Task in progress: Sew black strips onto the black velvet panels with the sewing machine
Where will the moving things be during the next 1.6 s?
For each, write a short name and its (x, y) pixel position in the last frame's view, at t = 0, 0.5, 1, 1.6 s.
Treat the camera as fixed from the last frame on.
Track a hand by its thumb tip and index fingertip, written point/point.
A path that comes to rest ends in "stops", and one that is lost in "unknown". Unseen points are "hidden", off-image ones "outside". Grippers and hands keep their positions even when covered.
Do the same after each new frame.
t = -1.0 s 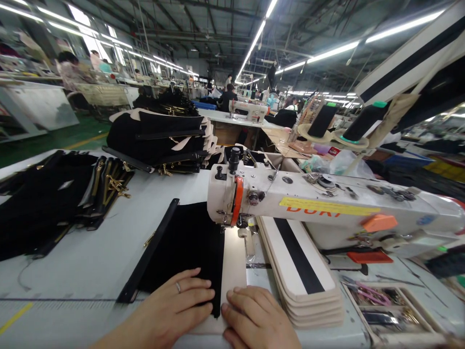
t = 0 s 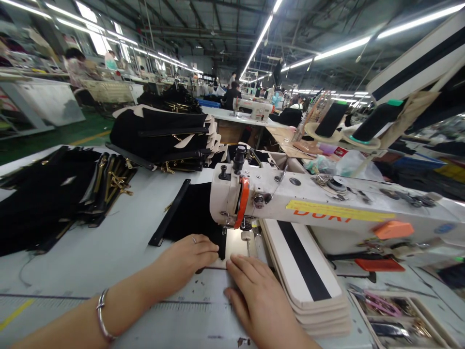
black velvet panel with zipper strip: (190, 215) (194, 200) (194, 197) (192, 197)
beige rounded panel: (237, 242) (234, 234) stops
left hand: (201, 259)/(220, 259) (212, 240)/(221, 240) (214, 232)/(225, 234) (211, 233)/(222, 237)
right hand: (231, 290)/(225, 264) (224, 274)/(227, 244) (223, 268)/(229, 238) (225, 270)/(227, 240)

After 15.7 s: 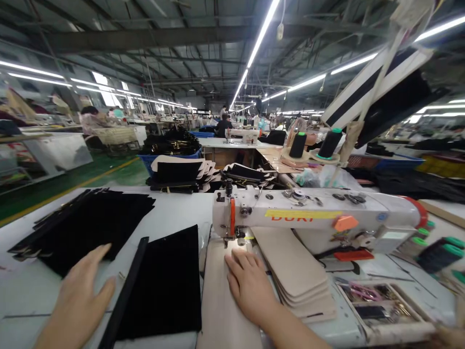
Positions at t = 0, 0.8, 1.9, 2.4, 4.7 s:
beige rounded panel with black stripe: (227, 296) (229, 301) (242, 307) (239, 306) hidden
black velvet panel with zipper strip: (161, 283) (162, 314) (202, 302) (199, 300) (194, 276)
left hand: (136, 266)/(136, 243) (182, 260)/(175, 260) (221, 243)/(223, 247) (219, 266)/(228, 254) (219, 283)/(233, 265)

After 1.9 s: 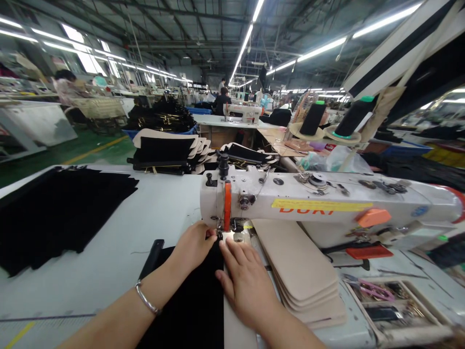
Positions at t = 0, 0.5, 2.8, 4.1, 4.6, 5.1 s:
beige rounded panel with black stripe: (236, 315) (233, 315) hidden (232, 248) (230, 237) (231, 236)
black velvet panel with zipper strip: (187, 305) (184, 305) (178, 277) (185, 228) (186, 209) (185, 204)
left hand: (213, 235)/(215, 239) (211, 262)/(221, 248) (209, 284)/(227, 263) (203, 275)/(221, 271) (209, 247)/(222, 246) (209, 237)/(222, 238)

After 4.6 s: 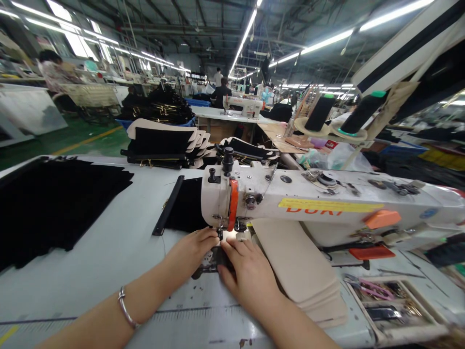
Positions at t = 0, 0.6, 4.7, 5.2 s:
beige rounded panel: (292, 258) (292, 258) (221, 309) (220, 302)
left hand: (208, 245)/(222, 245) (209, 235)/(222, 236) (221, 275)/(226, 246) (221, 264)/(226, 240)

